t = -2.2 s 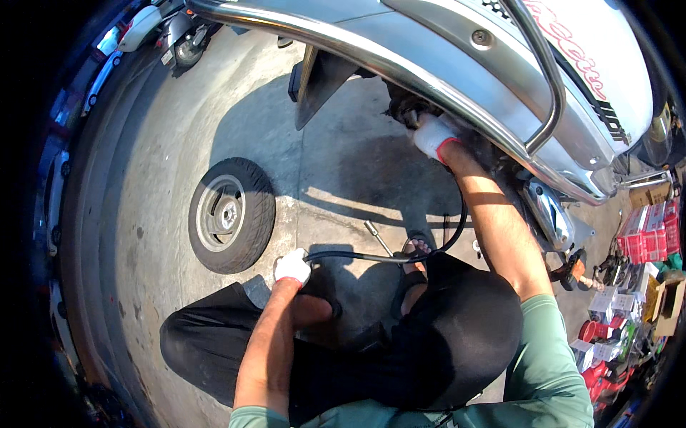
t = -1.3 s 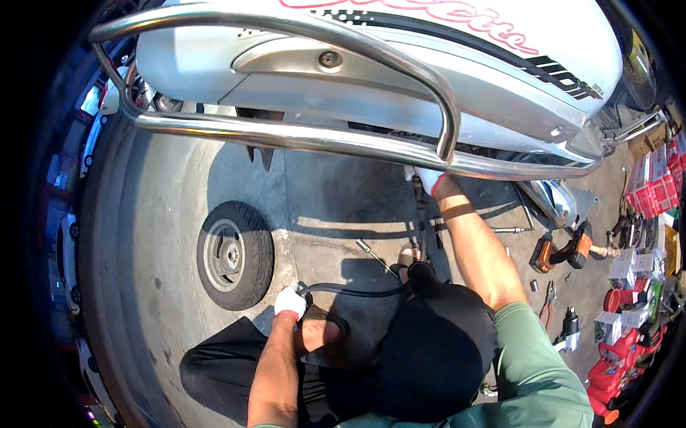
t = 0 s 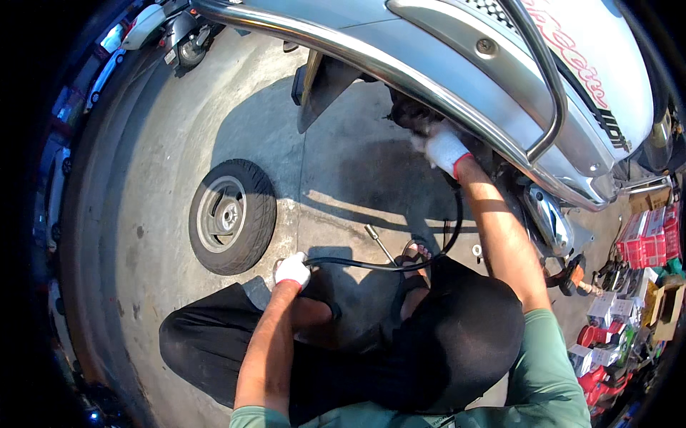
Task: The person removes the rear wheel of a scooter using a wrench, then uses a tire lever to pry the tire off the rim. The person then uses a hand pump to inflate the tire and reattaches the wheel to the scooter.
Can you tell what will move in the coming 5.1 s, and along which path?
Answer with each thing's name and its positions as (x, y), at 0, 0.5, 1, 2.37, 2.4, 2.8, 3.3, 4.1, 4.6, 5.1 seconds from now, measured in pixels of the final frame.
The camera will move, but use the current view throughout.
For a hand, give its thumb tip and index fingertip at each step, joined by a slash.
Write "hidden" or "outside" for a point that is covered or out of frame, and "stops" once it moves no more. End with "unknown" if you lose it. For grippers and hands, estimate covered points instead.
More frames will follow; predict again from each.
air blow gun with black hose: (458, 203) (459, 206) (447, 200) (441, 211) (439, 213) (380, 255) (313, 235) hidden hidden hidden
worn scrap of sandpaper: (419, 142) (435, 128) (434, 135) (428, 163) (424, 152) (420, 149) (423, 228) (467, 302) hidden hidden
left hand: (309, 264)/(303, 262) (311, 263)/(304, 259) (301, 265)/(301, 265) (323, 261)/(322, 255) (328, 262)/(327, 255) (380, 269)/(374, 259) (294, 240)/(291, 236) (264, 269)/(265, 271) (327, 263)/(326, 264) (312, 271)/(311, 272)
right hand: (423, 132)/(430, 122) (419, 138)/(431, 130) (434, 135)/(438, 142) (426, 160)/(422, 162) (427, 155)/(423, 158) (408, 158)/(407, 161) (441, 222)/(435, 220) (466, 299)/(465, 294) (525, 331)/(530, 334) (521, 334)/(523, 340)

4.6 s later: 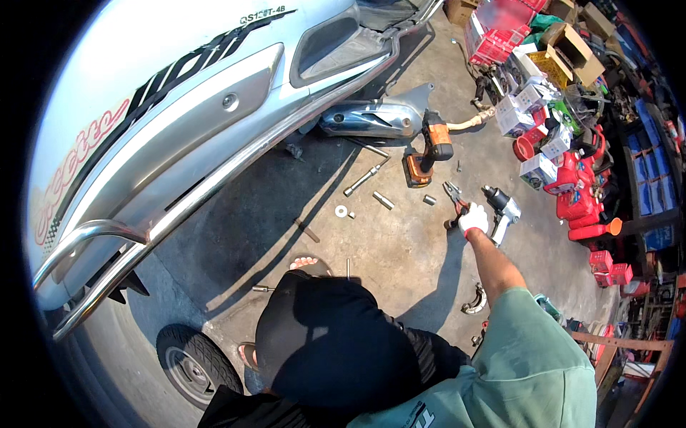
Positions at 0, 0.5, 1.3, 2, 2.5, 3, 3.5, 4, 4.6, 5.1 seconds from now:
red-handled pliers: (458, 200) (461, 204) hidden hidden hidden hidden (250, 244) (239, 281) (223, 207) (218, 199)
T-handle socket wrench: (266, 289) (266, 289) (266, 289) (266, 289) hidden hidden hidden (229, 269) (215, 295) (216, 294)
worn scrap of sandpaper: hidden hidden hidden hidden hidden hidden (283, 242) (266, 285) (253, 223) (243, 211)
left hand: (264, 340)/(266, 340) (263, 355)/(265, 355) (282, 390)/(285, 389) (272, 410)/(275, 407) (264, 419)/(265, 415) (225, 416)/(226, 411) (226, 339)/(228, 330) (260, 302)/(244, 287) (219, 316)/(223, 308) (218, 317)/(224, 309)
right hand: (464, 210)/(472, 206) (465, 215)/(474, 216) (467, 250)/(470, 258) (455, 217)/(462, 223) (415, 226)/(425, 224) (365, 230)/(374, 218) (285, 239)/(290, 243) (258, 282)/(261, 284) (239, 216)/(236, 205) (225, 204)/(225, 195)

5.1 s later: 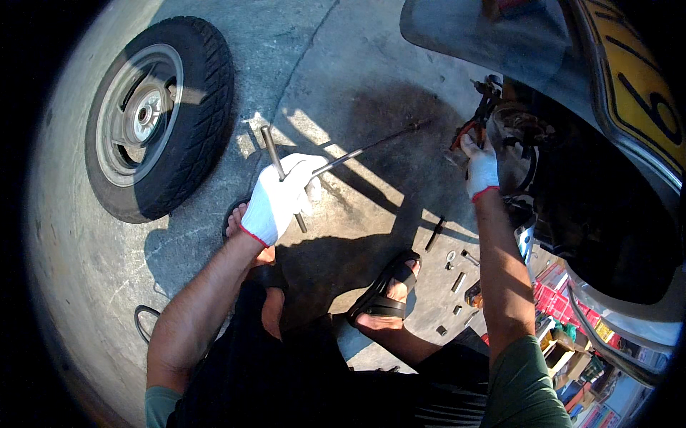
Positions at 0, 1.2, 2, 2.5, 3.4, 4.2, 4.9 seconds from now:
T-handle socket wrench: (355, 152) (364, 101) (377, 74) (371, 48) (366, 38) (368, 25) (367, 37)
left hand: (310, 165)/(323, 165) (306, 107)/(322, 116) (323, 59)/(337, 75) (338, 25)/(349, 41) (317, 14)/outside (317, 15)/outside (321, 26)/(330, 12)
right hand: (466, 135)/(470, 127) (464, 132)/(463, 127) (464, 135)/(459, 136) (466, 136)/(464, 135) (467, 139)/(464, 134) (467, 134)/(464, 131) (469, 139)/(467, 136)

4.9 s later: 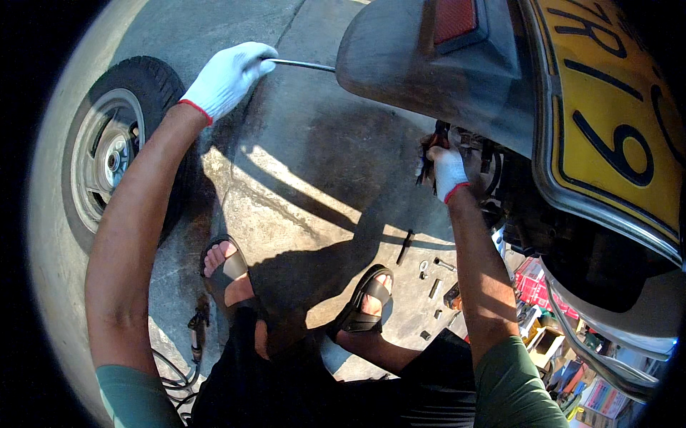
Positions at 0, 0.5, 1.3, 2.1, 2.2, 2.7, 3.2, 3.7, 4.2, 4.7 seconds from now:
left hand: (270, 59)/(279, 42) (262, 63)/(276, 43) (257, 58)/(269, 39) (264, 57)/(266, 43) (264, 50)/(261, 42) (264, 54)/(263, 55) (258, 55)/(271, 38) (264, 52)/(280, 31) (261, 54)/(278, 36) (259, 59)/(277, 36)

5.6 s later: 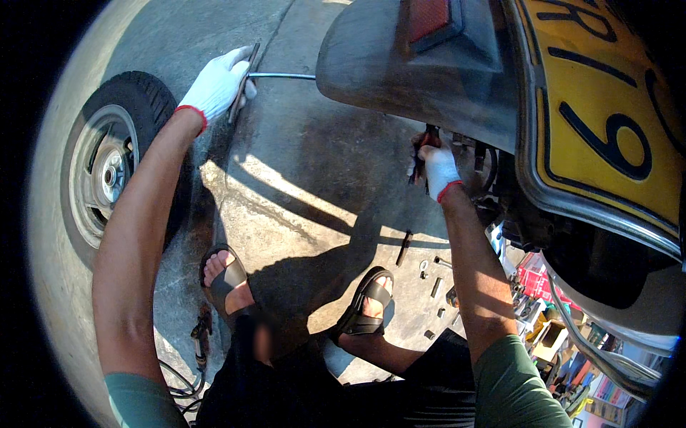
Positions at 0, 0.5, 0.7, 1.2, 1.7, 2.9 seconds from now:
T-handle socket wrench: (297, 76) (298, 74) (302, 71) (298, 63) (293, 59) (299, 68)
left hand: (248, 64)/(250, 55) (249, 63)/(252, 67) (248, 70)/(253, 55) (247, 62)/(261, 38) (243, 68)/(259, 47) (244, 70)/(260, 51)

